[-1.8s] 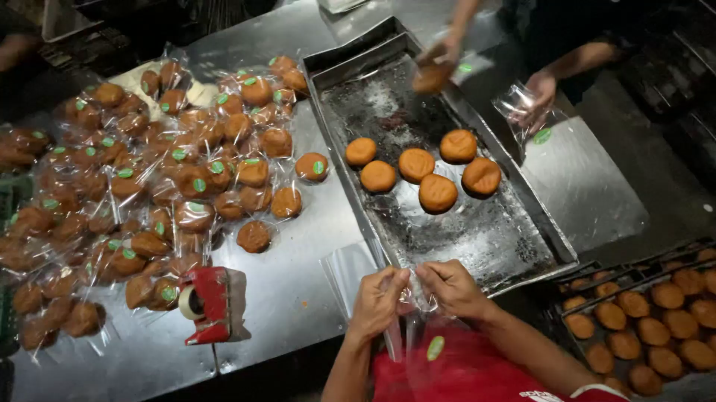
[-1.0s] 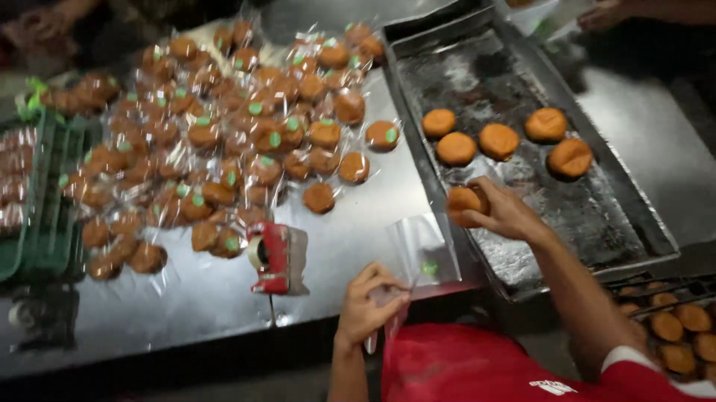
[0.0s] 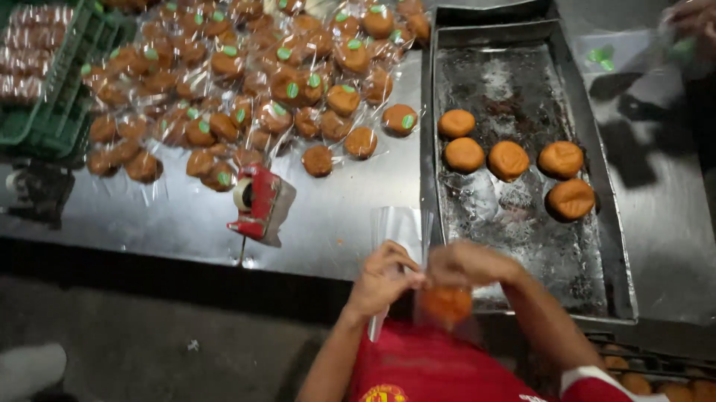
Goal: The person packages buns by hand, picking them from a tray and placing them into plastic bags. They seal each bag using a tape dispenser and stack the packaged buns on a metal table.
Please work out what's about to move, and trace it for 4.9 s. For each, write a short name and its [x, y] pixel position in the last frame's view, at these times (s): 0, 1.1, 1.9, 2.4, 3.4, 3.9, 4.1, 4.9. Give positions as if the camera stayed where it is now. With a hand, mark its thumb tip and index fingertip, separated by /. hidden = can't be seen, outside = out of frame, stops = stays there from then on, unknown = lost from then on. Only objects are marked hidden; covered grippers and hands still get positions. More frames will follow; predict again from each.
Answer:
round golden bun: [463, 154] [463, 154] [430, 230] [365, 304] hidden hidden hidden hidden
round golden bun: [571, 200] [571, 200] [571, 200] [571, 200] [571, 200] [571, 200] [549, 213] [291, 280]
clear plastic bag with green sticker: hidden [371, 277] [407, 284] [362, 311] hidden hidden hidden hidden
clear plastic bag with green sticker: hidden hidden hidden hidden [368, 296] [455, 307] [436, 278] [304, 306]
left hand: [419, 278]/[417, 270] [336, 251]/[344, 258] [409, 274]/[408, 265] [372, 286]/[371, 277] [355, 253]/[351, 254] [430, 269]/[424, 269] [431, 263]/[423, 258] [305, 293]/[302, 286]
right hand: [435, 277]/[431, 273] [386, 227]/[388, 227] [448, 232]/[452, 204] [381, 315]/[364, 292] [375, 259]/[377, 265] [527, 186]/[541, 164] [541, 220]/[554, 198] [319, 303]/[306, 279]

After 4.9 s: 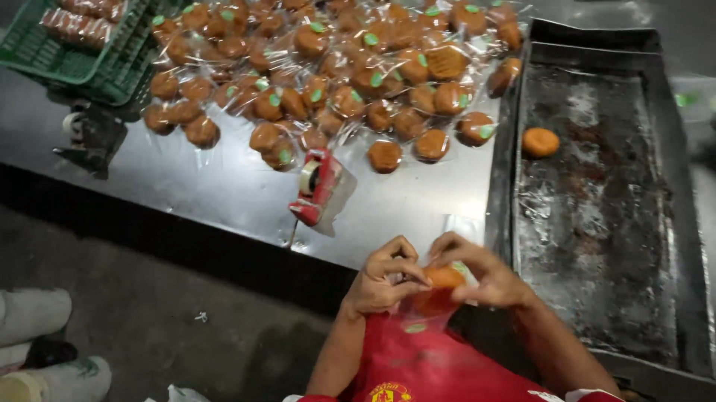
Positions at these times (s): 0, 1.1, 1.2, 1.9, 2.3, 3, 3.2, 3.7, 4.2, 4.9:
clear plastic bag with green sticker: hidden [501, 314] [506, 312] [462, 299] [482, 330] outside outside outside outside outside
left hand: [427, 293]/[425, 284] [503, 275]/[492, 285] [510, 269]/[504, 284] [448, 268]/[437, 266] [483, 296]/[471, 291] outside outside outside outside outside
right hand: [448, 306]/[430, 278] [514, 280]/[514, 290] [520, 273]/[520, 297] [520, 277]/[516, 274] [534, 310]/[531, 305] outside outside outside outside outside

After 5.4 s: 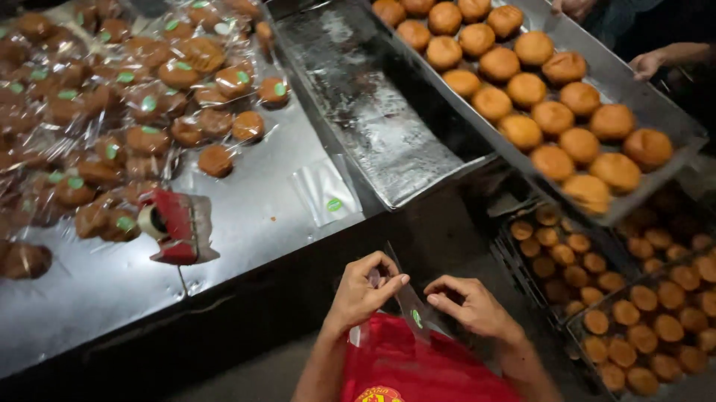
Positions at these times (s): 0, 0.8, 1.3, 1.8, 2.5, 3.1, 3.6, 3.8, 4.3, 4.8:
round golden bun: [586, 193] [586, 193] [391, 126] [378, 151] [247, 200] hidden hidden hidden hidden hidden
round golden bun: [552, 162] [552, 162] [552, 162] [552, 162] [552, 162] [552, 162] [552, 162] [392, 102] [343, 151] [271, 248]
clear plastic bag with green sticker: [412, 306] [312, 238] [336, 212] [383, 210] [291, 201] hidden hidden hidden hidden hidden
clear plastic bag with green sticker: hidden hidden hidden hidden hidden [311, 251] [378, 174] [382, 173] [349, 210] [300, 250]
left hand: [406, 278]/[393, 279] [319, 231]/[308, 230] [342, 210]/[338, 204] [381, 193]/[373, 184] [262, 251]/[255, 243] [280, 229]/[274, 230] [360, 175]/[358, 182] [382, 159]/[373, 161] [348, 189]/[343, 181] [261, 246]/[249, 242]
right hand: [430, 299]/[429, 293] [396, 155]/[399, 148] [402, 146]/[405, 130] [403, 163]/[384, 139] [278, 200]/[278, 198] [294, 227]/[299, 234] [383, 127]/[382, 123] [397, 125]/[403, 99] [369, 160]/[352, 146] [279, 243]/[278, 248]

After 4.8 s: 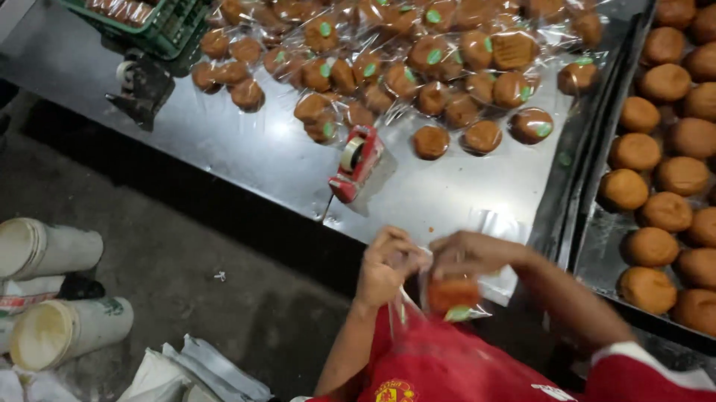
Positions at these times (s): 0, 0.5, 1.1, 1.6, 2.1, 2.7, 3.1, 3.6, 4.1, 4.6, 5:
round golden bun: [651, 247] [651, 247] [651, 247] [616, 245] [474, 301] hidden hidden hidden hidden hidden hidden
round golden bun: [648, 290] [648, 290] [648, 290] [648, 290] [648, 290] [648, 290] [648, 290] [650, 290] [641, 270] [509, 314] [441, 251]
clear plastic bag with green sticker: hidden [415, 293] [598, 339] [558, 320] [470, 313] hidden hidden hidden hidden hidden hidden
clear plastic bag with green sticker: hidden hidden hidden hidden hidden [424, 287] [509, 312] [610, 332] [599, 330] [485, 331] [442, 253]
left hand: [422, 262]/[418, 253] [407, 248]/[403, 251] [572, 284]/[567, 291] [584, 310]/[588, 300] [480, 288]/[478, 278] [420, 244]/[416, 245] [509, 260]/[507, 274] [606, 308]/[600, 300] [601, 323]/[606, 313] [492, 313]/[496, 306] [406, 271]/[399, 260]
right hand: [439, 274]/[431, 274] [412, 272]/[418, 264] [605, 279]/[594, 280] [632, 261]/[655, 232] [493, 308]/[478, 292] [428, 267]/[435, 260] [521, 265]/[512, 282] [642, 299]/[671, 281] [659, 289]/[673, 247] [515, 313]/[495, 296] [438, 227]/[441, 226]

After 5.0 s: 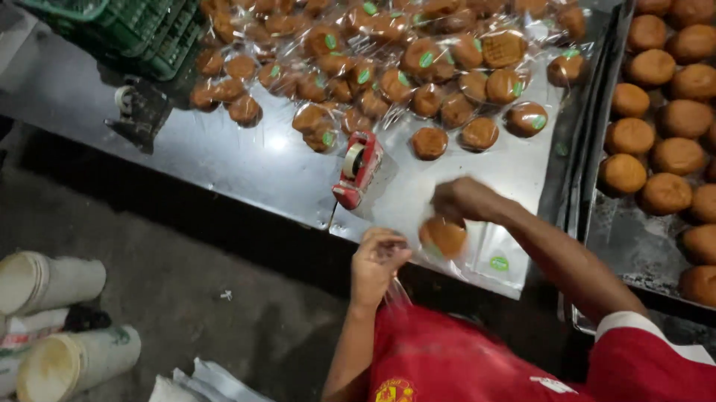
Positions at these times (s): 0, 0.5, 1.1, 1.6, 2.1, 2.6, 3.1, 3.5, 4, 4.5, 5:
round golden bun: [701, 246] [701, 246] [701, 246] [713, 252] [593, 285] [466, 289] hidden hidden hidden hidden hidden
clear plastic bag with green sticker: hidden [453, 299] [617, 376] [650, 313] [558, 327] [465, 291] hidden hidden hidden hidden hidden
left hand: [408, 255]/[401, 244] [465, 253]/[468, 242] [611, 294]/[606, 305] [660, 288]/[653, 282] [572, 301]/[576, 293] [441, 275]/[438, 260] [413, 284]/[413, 267] [488, 285]/[485, 276] [531, 296]/[517, 275] [531, 293]/[513, 273] [533, 285]/[515, 270]
right hand: [439, 212]/[442, 211] [461, 285]/[465, 281] [619, 308]/[605, 324] [691, 262]/outside [601, 303]/[595, 269] [446, 258]/[448, 261] [428, 212]/[429, 202] [584, 265]/[586, 268] [688, 326]/[688, 320] [676, 317]/[671, 312] [649, 318]/[644, 313]

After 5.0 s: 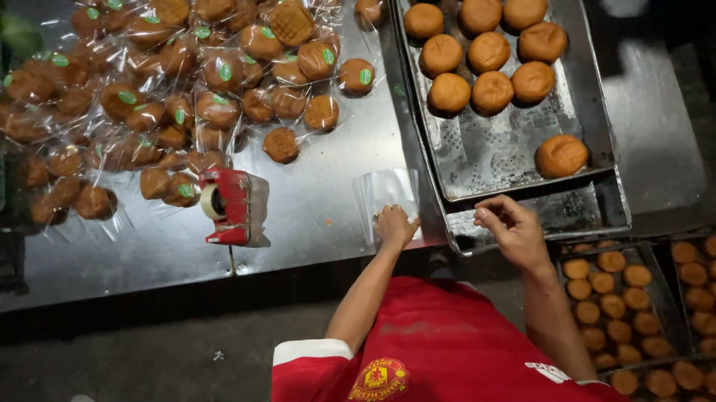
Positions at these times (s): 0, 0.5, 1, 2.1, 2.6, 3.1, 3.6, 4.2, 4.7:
bunch of clear plastic bags: [387, 201] [387, 201] [387, 201] [387, 201] [383, 201] [368, 256] [329, 249] [370, 250] [424, 248]
left hand: [419, 219]/[401, 214] [398, 222]/[392, 217] [400, 219]/[394, 215] [388, 214]/[382, 216] [389, 240]/[384, 235] [336, 243]/[344, 231] [291, 243]/[304, 232] [320, 244]/[335, 238] [400, 217]/[409, 212]
right hand: [482, 212]/[479, 207] [472, 253]/[476, 249] [543, 299]/[525, 307] [437, 269]/[440, 271] [381, 212]/[386, 217] [346, 259]/[347, 264] [336, 273]/[341, 266] [375, 245]/[385, 251] [411, 226]/[434, 218]

